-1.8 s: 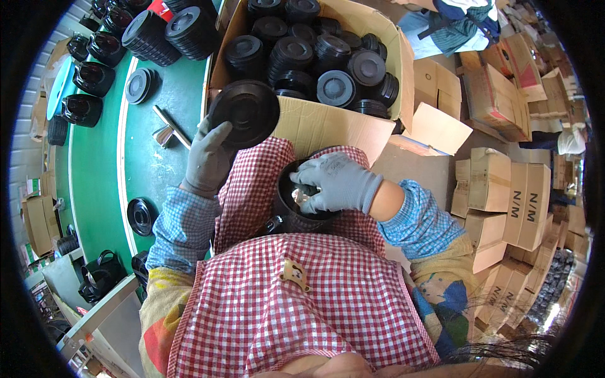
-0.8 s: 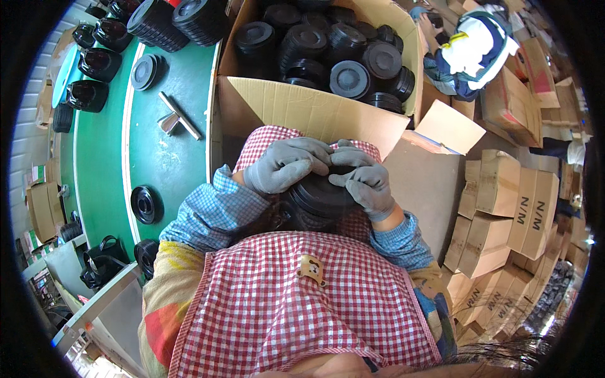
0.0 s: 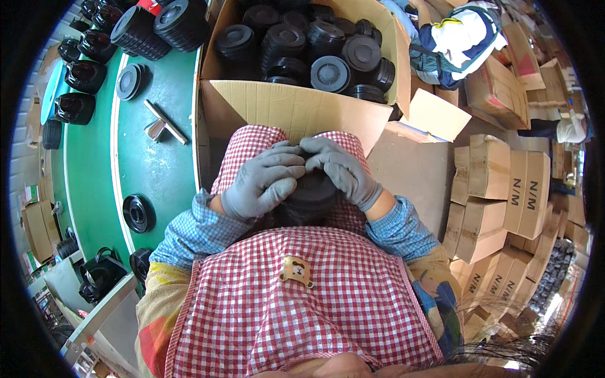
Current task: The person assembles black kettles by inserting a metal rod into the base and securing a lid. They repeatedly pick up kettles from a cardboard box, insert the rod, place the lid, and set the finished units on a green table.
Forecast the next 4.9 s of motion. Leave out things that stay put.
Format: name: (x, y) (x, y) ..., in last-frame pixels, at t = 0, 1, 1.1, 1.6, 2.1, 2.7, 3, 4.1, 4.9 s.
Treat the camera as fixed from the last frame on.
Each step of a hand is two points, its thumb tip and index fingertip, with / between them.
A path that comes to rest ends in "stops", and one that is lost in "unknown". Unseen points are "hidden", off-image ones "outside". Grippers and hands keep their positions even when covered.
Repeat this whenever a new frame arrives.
black kettle: (306, 206) (304, 203) (302, 202) (299, 206) (312, 200) (294, 197) (304, 198) hidden (290, 198)
round black base lid: (308, 185) (314, 174) (311, 173) (306, 179) (309, 177) (298, 165) (310, 167) hidden (290, 190)
left hand: (297, 188)/(303, 173) (302, 181)/(310, 163) (303, 181)/(310, 165) (294, 189)/(303, 174) (312, 219)/(321, 141) (292, 148)/(279, 100) (296, 167)/(290, 118) (324, 154)/(322, 147) (181, 120)/(155, 120)
right hand: (324, 164)/(306, 158) (328, 190)/(313, 155) (326, 193)/(313, 159) (319, 201)/(305, 166) (332, 167)/(324, 127) (320, 225)/(298, 171) (327, 197)/(306, 154) (272, 197)/(247, 158) (301, 170)/(295, 141)

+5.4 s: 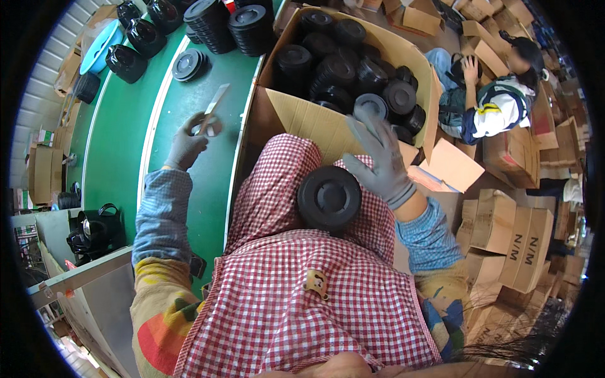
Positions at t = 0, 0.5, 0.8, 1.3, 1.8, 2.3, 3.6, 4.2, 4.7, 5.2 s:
round black base lid: (330, 197) (330, 197) (330, 197) (330, 197) (330, 197) (330, 197) (330, 197) (330, 197) (330, 180) (332, 172)
metal T-handle tool: (211, 115) (334, 189) (337, 160) (339, 171) (333, 175) (329, 170) (344, 176) (337, 159) (197, 119) (208, 123)
left hand: (206, 140)/(207, 116) (303, 185)/(323, 170) (311, 146)/(326, 138) (310, 168)/(324, 155) (315, 161)/(326, 155) (331, 158)/(323, 163) (328, 225)/(313, 217) (312, 173)/(322, 147) (194, 134)/(190, 124) (307, 144)/(319, 137)
right hand: (346, 157)/(350, 120) (357, 196)/(358, 172) (353, 168)/(365, 161) (361, 178)/(369, 166) (346, 192)/(362, 184) (346, 233)/(328, 177) (350, 195)/(357, 171) (347, 160)/(354, 118) (330, 220)/(338, 173) (362, 180)/(358, 154)

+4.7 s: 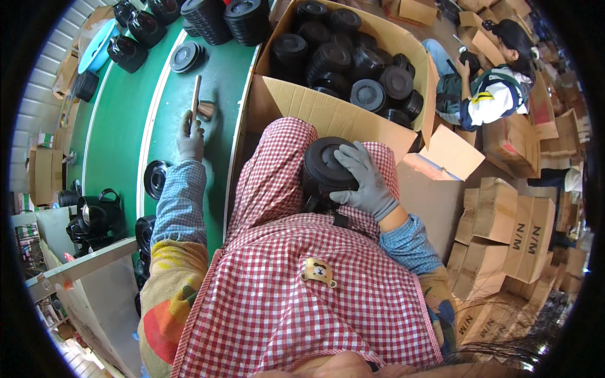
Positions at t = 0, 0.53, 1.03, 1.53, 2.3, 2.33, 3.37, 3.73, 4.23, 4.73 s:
black kettle: (325, 185) (325, 182) (334, 176) (335, 179) (338, 170) (338, 170) (323, 184) (330, 183) (335, 173) (348, 176)
round black base lid: (331, 161) (333, 151) (341, 151) (345, 151) (351, 133) (352, 129) (198, 154) stops
round black base lid: hidden hidden hidden hidden hidden hidden (160, 223) (146, 217) (335, 111) (351, 163)
left hand: (196, 121)/(192, 112) (307, 124)/(319, 118) (297, 92)/(330, 111) (327, 165)/(342, 145) (337, 130)/(343, 113) (335, 125)/(342, 109) (144, 212)/(138, 201) (140, 211)/(143, 203) (306, 108)/(315, 87) (337, 136)/(351, 146)
right hand: (331, 200)/(338, 153) (362, 157)/(358, 133) (393, 141)/(374, 130) (354, 148)/(348, 130) (375, 142)/(353, 121) (379, 137)/(358, 114) (343, 168)/(337, 152) (350, 171)/(342, 151) (386, 113)/(345, 96) (369, 168)/(355, 157)

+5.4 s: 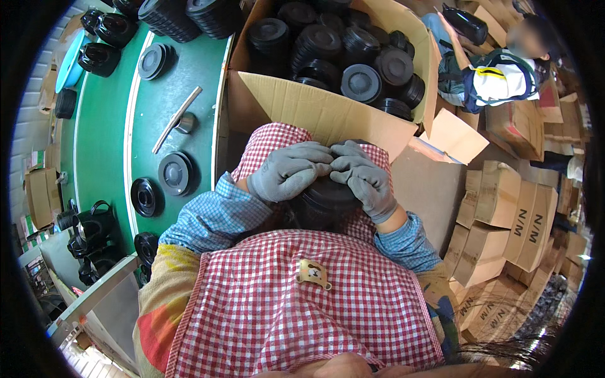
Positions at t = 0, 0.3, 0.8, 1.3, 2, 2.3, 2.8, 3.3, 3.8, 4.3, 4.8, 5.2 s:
black kettle: (318, 210) (321, 216) (324, 218) (335, 217) (324, 194) (326, 193) (318, 198) (313, 193) (319, 192) (323, 189) (324, 189) (336, 225)
round black base lid: (327, 187) (330, 187) (332, 180) (338, 187) (326, 175) (327, 175) (324, 185) (323, 187) (323, 189) (327, 182) (325, 167) (344, 206)
left hand: (315, 176)/(325, 170) (317, 186)/(328, 174) (317, 193)/(328, 182) (317, 197)/(327, 187) (344, 155)/(350, 144) (352, 158)/(361, 153) (349, 166)/(354, 155) (338, 167)/(346, 159) (338, 161)/(343, 158) (338, 160)/(344, 163) (320, 138)/(327, 133) (259, 158)/(269, 163)
right hand: (350, 181)/(333, 179) (350, 181)/(331, 165) (349, 158)/(358, 106) (353, 112)/(319, 108) (322, 214)/(295, 169) (332, 208)/(306, 178) (322, 215)/(294, 192) (311, 216)/(281, 188) (335, 213)/(298, 187) (337, 213)/(301, 185) (350, 145)/(366, 102) (359, 190)/(351, 158)

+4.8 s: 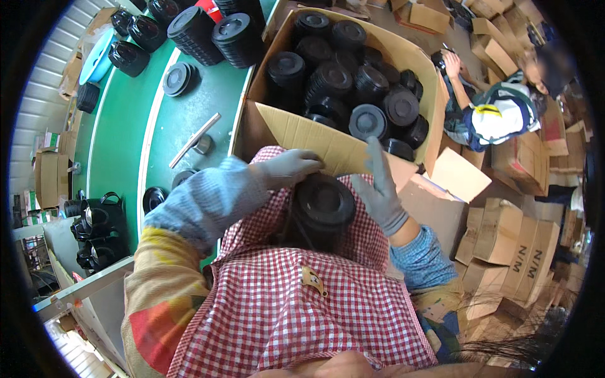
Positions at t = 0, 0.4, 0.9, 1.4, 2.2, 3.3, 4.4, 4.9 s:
black kettle: (320, 222) (328, 244) (181, 109) (127, 89) (129, 76) stops
round black base lid: (324, 201) (337, 239) (215, 128) hidden hidden hidden hidden hidden
round black base lid: (154, 199) (154, 199) (154, 199) (154, 199) (154, 199) (154, 199) (159, 203) (158, 187)
black kettle: hidden (99, 210) (99, 210) (99, 210) (99, 210) (300, 226) (316, 228) (321, 229)
left hand: (322, 175)/(330, 170) (265, 188)/(274, 192) (154, 149)/(164, 127) (130, 93)/(125, 93) (111, 164)/(98, 164) (268, 210)/(279, 208) (150, 194)/(144, 186) (134, 195)/(131, 190)
right hand: (348, 185)/(367, 146) (350, 226)/(347, 197) (263, 241)/(233, 209) (112, 179)/(104, 161) (229, 154)/(216, 144) (336, 232)/(345, 189) (333, 231)/(319, 202) (339, 208)/(336, 181)

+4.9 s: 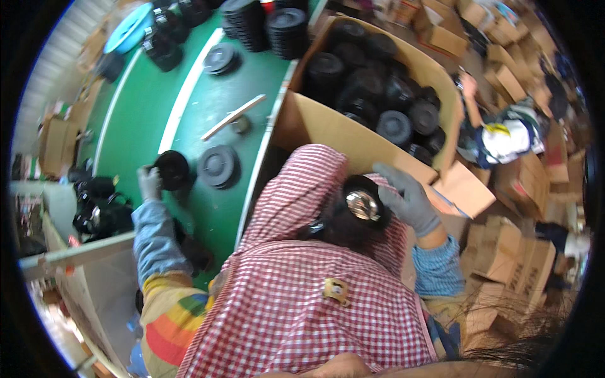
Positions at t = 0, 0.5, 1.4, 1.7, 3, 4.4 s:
round black base lid: (218, 166) (218, 166) (399, 175) (380, 194) (364, 206) (370, 198)
black kettle: (357, 214) (352, 215) (352, 215) (352, 215) (351, 226) (350, 224)
left hand: (146, 174)/(143, 169) (158, 162)/(151, 163) (388, 175)/(391, 154) (366, 165)/(377, 173) (361, 188)/(370, 191) (359, 196)/(362, 152)
right hand: (376, 193)/(373, 169) (399, 196)/(396, 179) (416, 196)/(403, 161) (397, 211)/(384, 190) (376, 209)/(375, 212) (382, 224)/(377, 191)

